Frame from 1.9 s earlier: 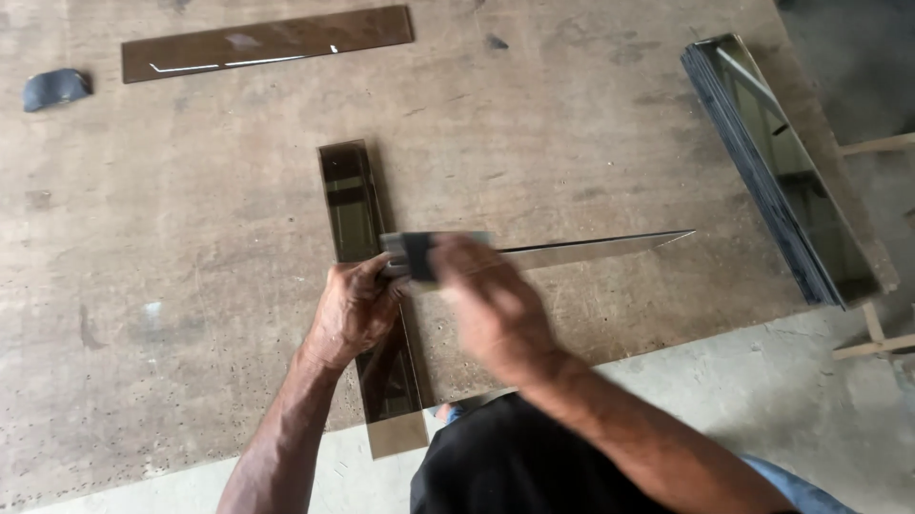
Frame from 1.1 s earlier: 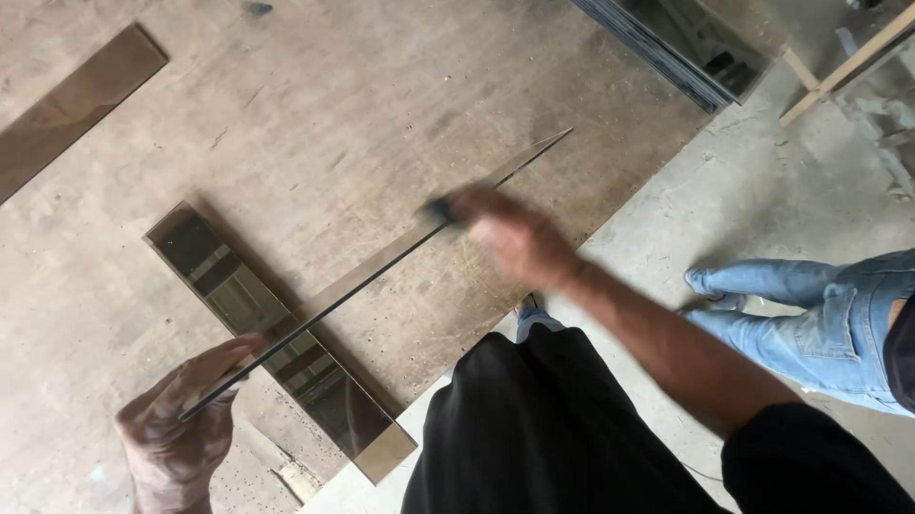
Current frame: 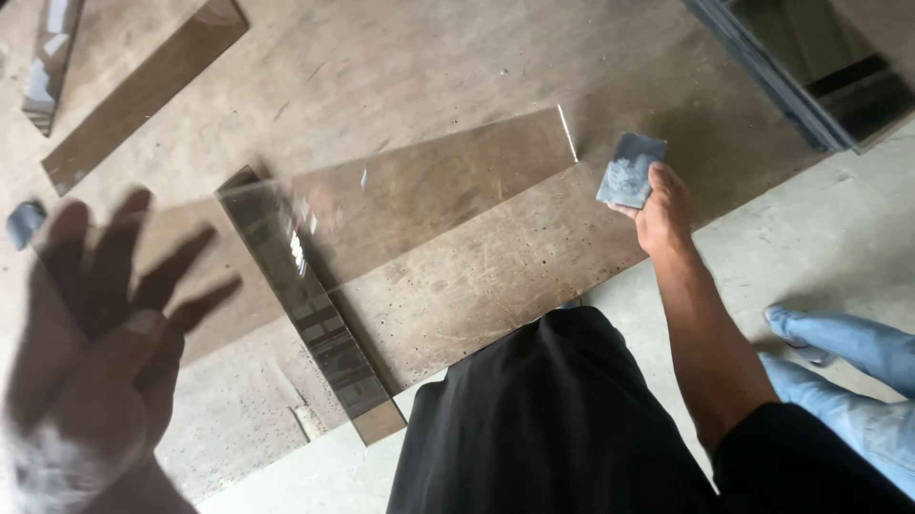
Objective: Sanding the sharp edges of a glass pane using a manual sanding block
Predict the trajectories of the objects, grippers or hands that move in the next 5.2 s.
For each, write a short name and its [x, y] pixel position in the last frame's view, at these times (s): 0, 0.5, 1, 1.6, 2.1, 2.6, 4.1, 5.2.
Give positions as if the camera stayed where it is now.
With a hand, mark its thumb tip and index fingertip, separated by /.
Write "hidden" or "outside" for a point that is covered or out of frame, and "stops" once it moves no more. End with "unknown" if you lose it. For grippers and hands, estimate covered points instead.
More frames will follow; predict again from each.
sanding block: [632, 171] [599, 211] [618, 132] [451, 84] [409, 127] [351, 168] [124, 401] [540, 109]
tinted glass strip: [343, 221] [329, 168] [313, 111] [304, 212] [310, 225] [286, 270] [237, 329] [365, 224]
right hand: [655, 162]/[645, 160] [599, 212]/[605, 203] [637, 120]/[632, 153] [482, 125]/[434, 72] [423, 145]/[396, 112] [351, 189]/[336, 155] [173, 404]/[102, 393] [557, 124]/[523, 98]

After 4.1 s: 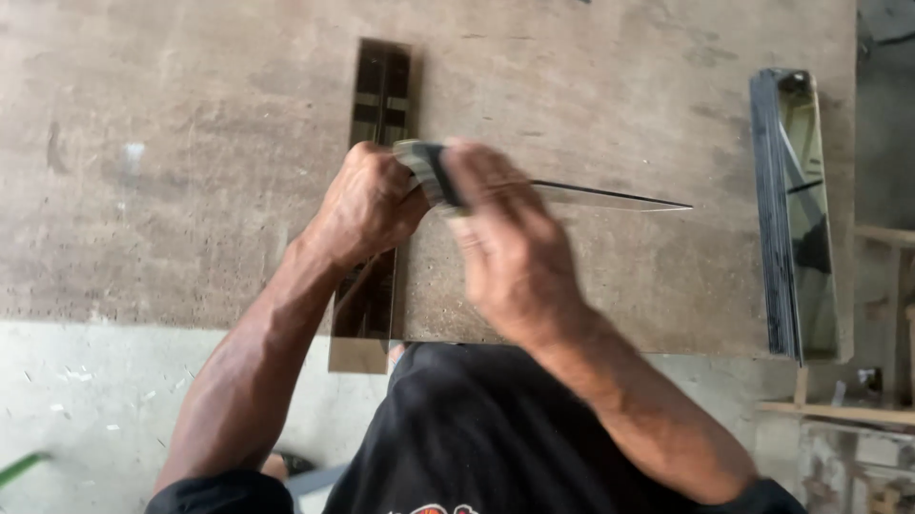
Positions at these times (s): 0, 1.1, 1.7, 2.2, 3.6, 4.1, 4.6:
sanding block: [436, 174] [707, 211] [701, 209] [550, 198] [709, 217] [727, 178] [627, 112]
tinted glass strip: [536, 193] [654, 195] [657, 200] [665, 202] [660, 213] [643, 177] [614, 176]
left hand: [438, 182]/[391, 208] [561, 195]/[601, 153] [574, 174]/[591, 159] [534, 173]/[556, 171] [568, 198]/[588, 185] [567, 146]/[548, 148] [512, 132]/[505, 146]
right hand: [455, 210]/[455, 153] [730, 229]/[732, 197] [729, 223]/[722, 196] [574, 245]/[632, 179] [722, 239]/[720, 212] [745, 197]/[748, 180] [620, 141]/[658, 136]

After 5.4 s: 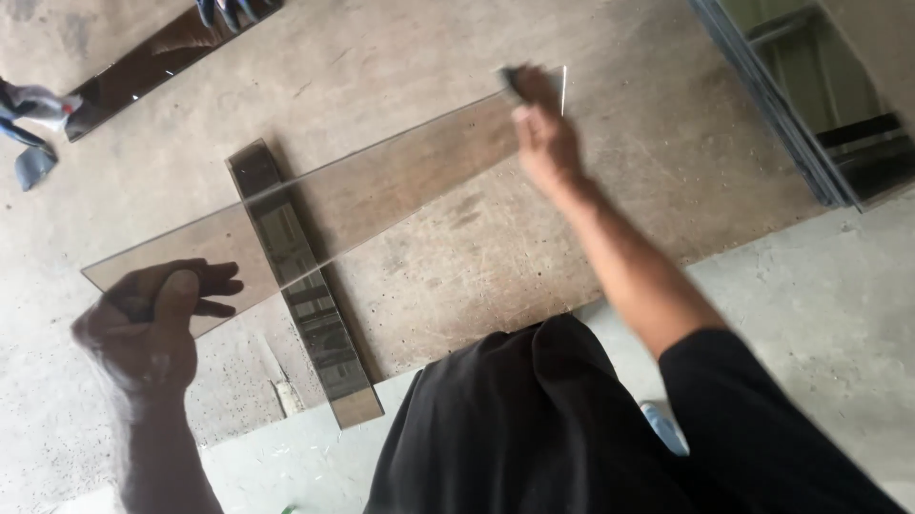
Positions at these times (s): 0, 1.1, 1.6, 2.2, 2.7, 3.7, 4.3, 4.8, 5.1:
sanding block: [516, 84] [619, 131] [619, 131] [619, 131] [599, 132] [586, 150] [595, 148] [594, 147] [605, 142]
tinted glass strip: [343, 197] [400, 253] [769, 47] [763, 1] [761, 24] stops
tinted glass strip: [303, 283] [303, 283] [303, 283] [303, 283] [303, 283] [295, 304] [291, 313] [278, 321] [259, 333]
left hand: [188, 266]/[207, 263] [181, 330]/[222, 302] [401, 314]/[414, 308] [371, 337]/[385, 335] [327, 433]/[344, 459] [330, 429]/[344, 429] [310, 440]/[323, 445] [299, 449]/[306, 465] [263, 461]/[264, 453]
right hand: [521, 106]/[499, 74] [512, 266]/[504, 190] [737, 130]/[831, 57] [738, 67]/[836, 2] [580, 165]/[612, 99] [577, 183]/[588, 153] [594, 170]/[595, 154] [594, 171]/[593, 153] [607, 162]/[613, 154]

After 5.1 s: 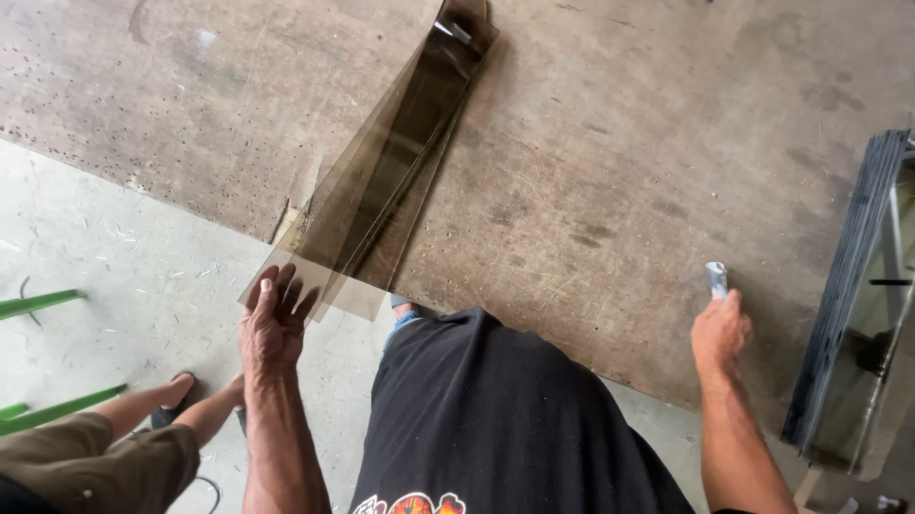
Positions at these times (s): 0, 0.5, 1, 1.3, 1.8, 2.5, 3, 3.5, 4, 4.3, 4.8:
sanding block: [718, 281] [732, 257] [583, 153] [693, 130] [696, 129] [440, 115] [362, 131] [629, 146] [733, 178] [728, 200] [548, 213]
tinted glass strip: [366, 164] [496, 184] [534, 168] [529, 164] [520, 171] [513, 182] [511, 169] [517, 174] [527, 183] [538, 194] [565, 198]
left hand: [269, 280]/[271, 272] [359, 219]/[371, 206] [472, 151]/[471, 147] [462, 151]/[458, 152] [444, 147]/[450, 147] [390, 153]/[393, 143] [396, 159]/[388, 130] [425, 130]/[428, 135] [438, 172]/[433, 153] [472, 202]/[472, 186] [490, 203]/[472, 196]
right hand: [719, 299]/[726, 298] [743, 263]/[737, 265] [613, 173]/[636, 147] [708, 165]/[715, 134] [681, 161]/[694, 125] [444, 154]/[436, 114] [411, 148]/[397, 105] [684, 140]/[647, 122] [761, 203]/[755, 177] [735, 218]/[730, 191] [617, 249]/[619, 205]

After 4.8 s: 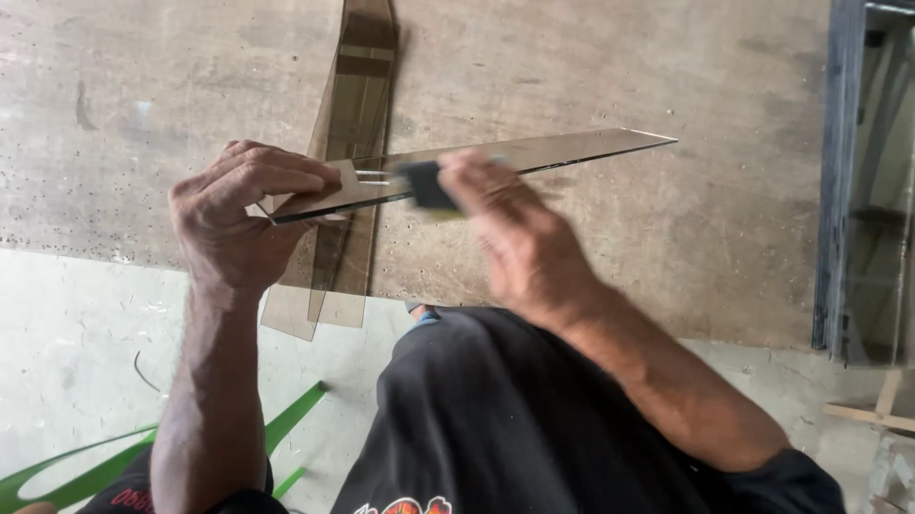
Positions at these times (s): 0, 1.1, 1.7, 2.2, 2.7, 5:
sanding block: [436, 184] [581, 170] [668, 136] [438, 186] [454, 180] [697, 230]
tinted glass strip: [472, 166] [475, 186] [480, 163] [524, 161] [479, 163] [594, 59]
left hand: [341, 191]/[321, 189] [336, 205]/[321, 193] [327, 200]/[304, 160] [388, 163]/[363, 147] [345, 163]/[323, 149] outside
right hand: [507, 201]/[480, 158] [593, 198]/[590, 163] [672, 161]/[666, 133] [501, 214]/[501, 170] [520, 201]/[478, 163] [705, 232]/[697, 252]

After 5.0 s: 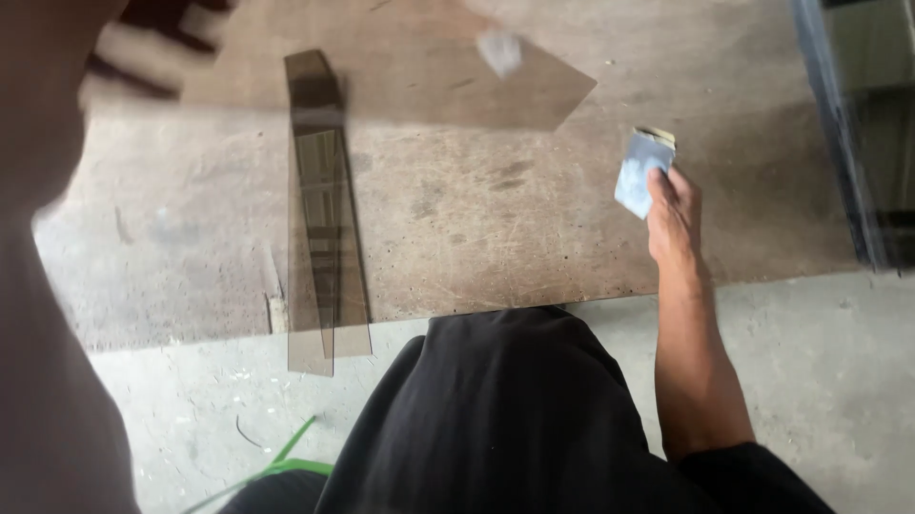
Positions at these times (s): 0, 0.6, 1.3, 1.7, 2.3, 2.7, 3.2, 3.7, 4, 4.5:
sanding block: [643, 171] [536, 76] [353, 134] [219, 201] [216, 231] [86, 288] [432, 183] [572, 137] [391, 181] [43, 256]
tinted glass strip: [350, 64] [339, 190] [339, 204] [319, 210] [281, 229] [296, 223] [301, 221] [345, 212] [339, 208] [313, 202]
left hand: outside [177, 227]/[193, 218] [192, 251]/[210, 246] [187, 264]/[211, 251] [195, 278]/[195, 266] [196, 279]/[198, 276] [185, 271]/[136, 241] [181, 280]/[187, 251] [194, 260]/[193, 247] [175, 248]/[189, 249]
right hand: [651, 170]/[651, 193] [545, 116]/[521, 72] [341, 136]/[326, 139] [244, 219]/[210, 199] [262, 244]/[224, 223] [153, 297]/[95, 272] [476, 204]/[436, 167] [596, 147]/[587, 128] [440, 196]/[401, 171] [105, 265]/[40, 247]

